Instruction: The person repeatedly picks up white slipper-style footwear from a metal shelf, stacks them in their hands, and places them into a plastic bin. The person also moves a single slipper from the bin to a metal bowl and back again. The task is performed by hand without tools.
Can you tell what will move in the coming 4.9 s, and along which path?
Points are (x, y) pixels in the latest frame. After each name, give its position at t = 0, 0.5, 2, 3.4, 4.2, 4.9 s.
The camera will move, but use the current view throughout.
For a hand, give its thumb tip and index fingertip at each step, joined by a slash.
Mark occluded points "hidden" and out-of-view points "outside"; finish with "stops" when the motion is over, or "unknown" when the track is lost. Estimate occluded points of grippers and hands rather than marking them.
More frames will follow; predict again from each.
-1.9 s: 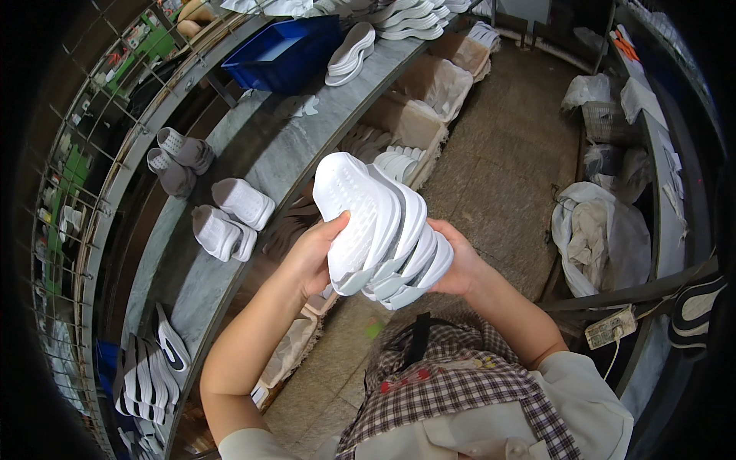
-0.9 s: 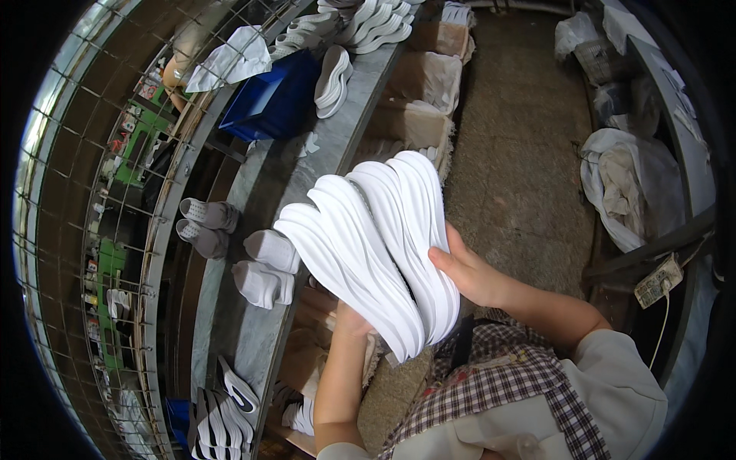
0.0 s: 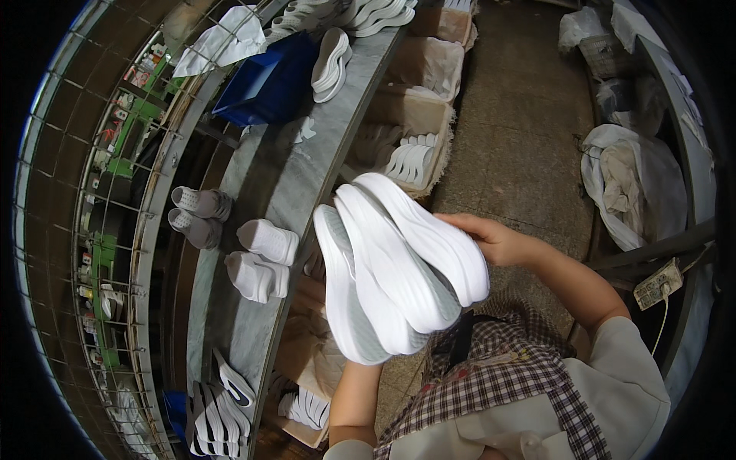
stack of white shoe soles: (397, 267) (404, 256) (397, 284) (406, 434) outside outside
left hand: (377, 272)/(385, 252) (350, 290)/(384, 261) (372, 283)/(349, 257) outside/(330, 436) outside outside
right hand: (453, 257)/(432, 213) (483, 231)/(437, 217) (430, 271)/(415, 257) (385, 417)/(396, 417) (332, 459)/(342, 456) outside

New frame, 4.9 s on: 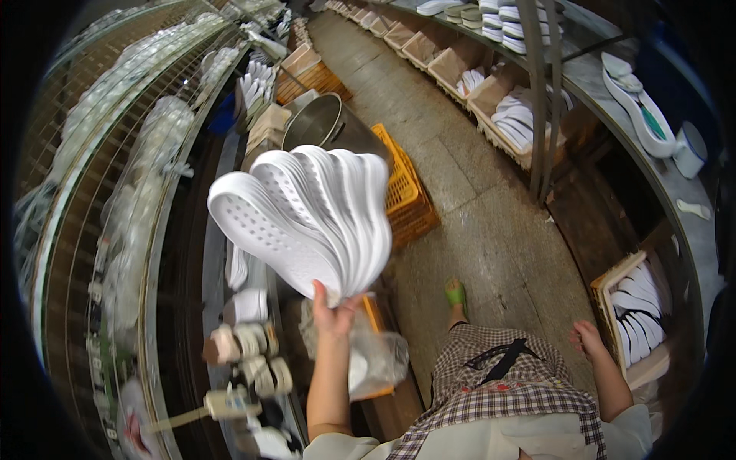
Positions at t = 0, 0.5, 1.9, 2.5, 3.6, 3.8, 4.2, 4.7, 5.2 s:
stack of white shoe soles: (308, 219) (309, 118) (309, 134) (353, 82) hidden hidden hidden hidden hidden
left hand: (310, 277)/(332, 265) (298, 138)/(288, 137) (288, 143)/(281, 133) (341, 103)/(348, 113) unknown
right hand: (576, 326)/(575, 329) (537, 322)/(543, 323) (519, 307)/(525, 308) (508, 366)/(513, 368) outside outside outside outside outside

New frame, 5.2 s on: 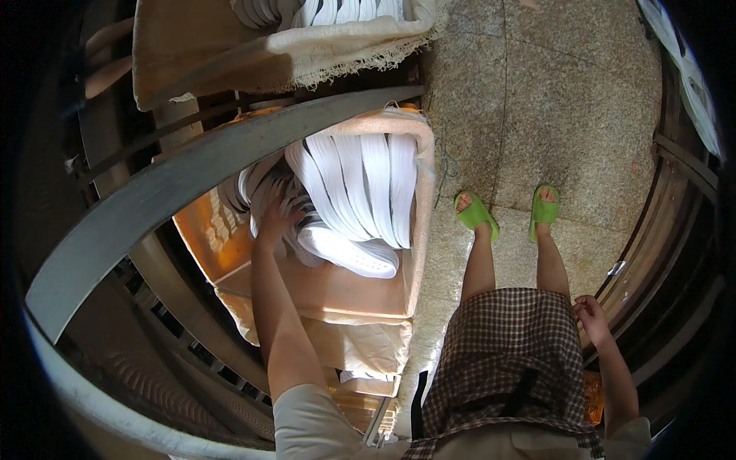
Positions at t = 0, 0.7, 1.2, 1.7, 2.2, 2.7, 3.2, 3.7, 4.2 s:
bunch of white shoe soles: (276, 205) (282, 219) (282, 219) (282, 219) (282, 219) (287, 219) (280, 209) stops
left hand: (300, 210)/(283, 190) (314, 245)/(298, 246) (344, 251)/(318, 247) (359, 259)/(315, 260) (362, 256)/(336, 245) (266, 208)/(248, 208) (308, 231)/(276, 225) (311, 240)/(307, 242) (325, 257)/(312, 259)
right hand: (580, 309)/(579, 305) (590, 297)/(589, 297) (589, 297)/(587, 298) (585, 297)/(583, 297) (581, 292)/(579, 293) (582, 289)/(582, 289) (570, 287)/(567, 288) (581, 286)/(579, 287) (587, 281)/(584, 281)

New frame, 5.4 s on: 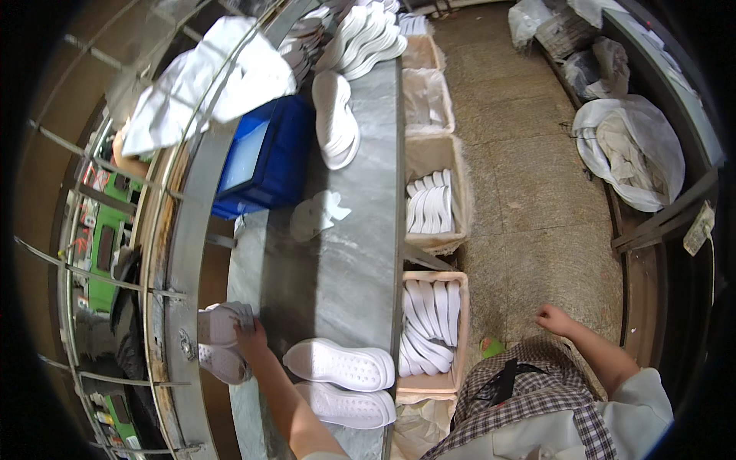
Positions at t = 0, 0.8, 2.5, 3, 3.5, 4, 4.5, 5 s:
stack of white shoe soles: (225, 323) (526, 299) (581, 292) (586, 283) (569, 280) (599, 317) (594, 320) (591, 320)
left hand: (233, 326)/(245, 319) (549, 373)/(498, 341) (552, 294)/(545, 270) (550, 301)/(547, 275) (534, 317)/(528, 294) (547, 335)/(550, 306) (544, 336)/(548, 308) (545, 353)/(570, 318)
right hand: (536, 321)/(538, 318) (562, 280)/(525, 280) (623, 270)/(588, 267) (653, 292)/(611, 237) (633, 306)/(607, 230) (632, 280)/(628, 259) (649, 302)/(626, 273) (637, 288)/(594, 275)

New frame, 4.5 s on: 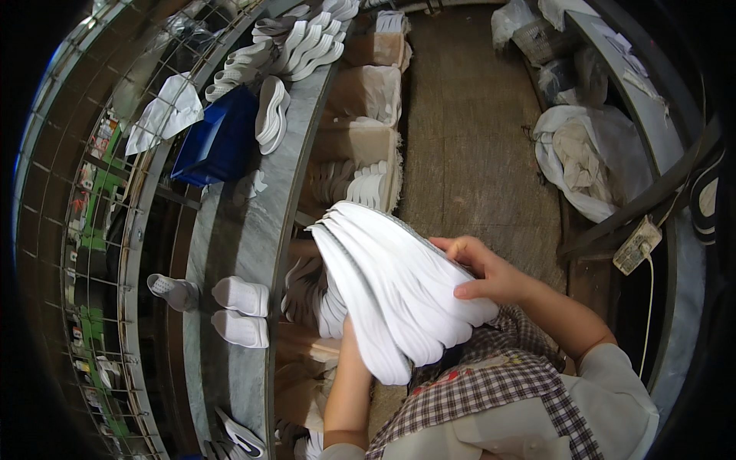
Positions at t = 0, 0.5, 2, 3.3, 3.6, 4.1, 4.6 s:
stack of white shoe soles: (397, 287) (391, 285) (338, 304) (374, 288) (379, 291) (429, 340) (311, 325)
single white shoe sole: (241, 296) (241, 296) (241, 296) (244, 290) (348, 293) (425, 362) (309, 327)
left hand: (360, 291)/(382, 273) (341, 299)/(381, 281) (315, 302)/(328, 285) (275, 307)/(252, 300) (393, 357)/(366, 337) (374, 348)/(384, 315) (304, 354)/(295, 352)
right hand: (461, 288)/(444, 252) (462, 273)/(427, 252) (390, 301)/(385, 262) (400, 268)/(386, 276) (390, 279)/(381, 282) (422, 321)/(420, 332) (429, 279)/(431, 279)

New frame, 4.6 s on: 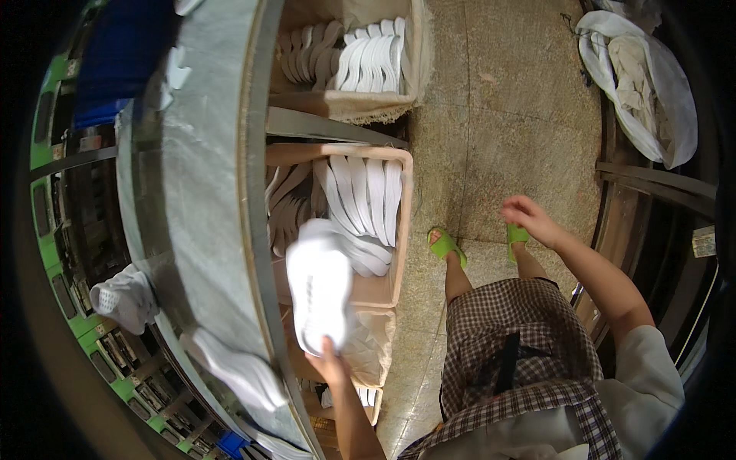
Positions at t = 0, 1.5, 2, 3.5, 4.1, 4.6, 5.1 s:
stack of white shoe soles: (320, 285) (350, 261) stops
stack of white shoe soles: (124, 299) (124, 299) (138, 296) (668, 382) (604, 372) (595, 369) (588, 366)
left hand: (326, 341)/(308, 331) (149, 342)/(145, 342) (146, 299)/(150, 292) (514, 373)/(502, 313) (554, 323)/(565, 305) (549, 317)/(564, 294) (539, 313)/(555, 298)
right hand: (508, 213)/(504, 207) (563, 240)/(566, 236) (484, 259)/(486, 244) (702, 319)/(648, 208) (624, 270)/(570, 295) (615, 274)/(570, 303) (611, 282)/(565, 304)

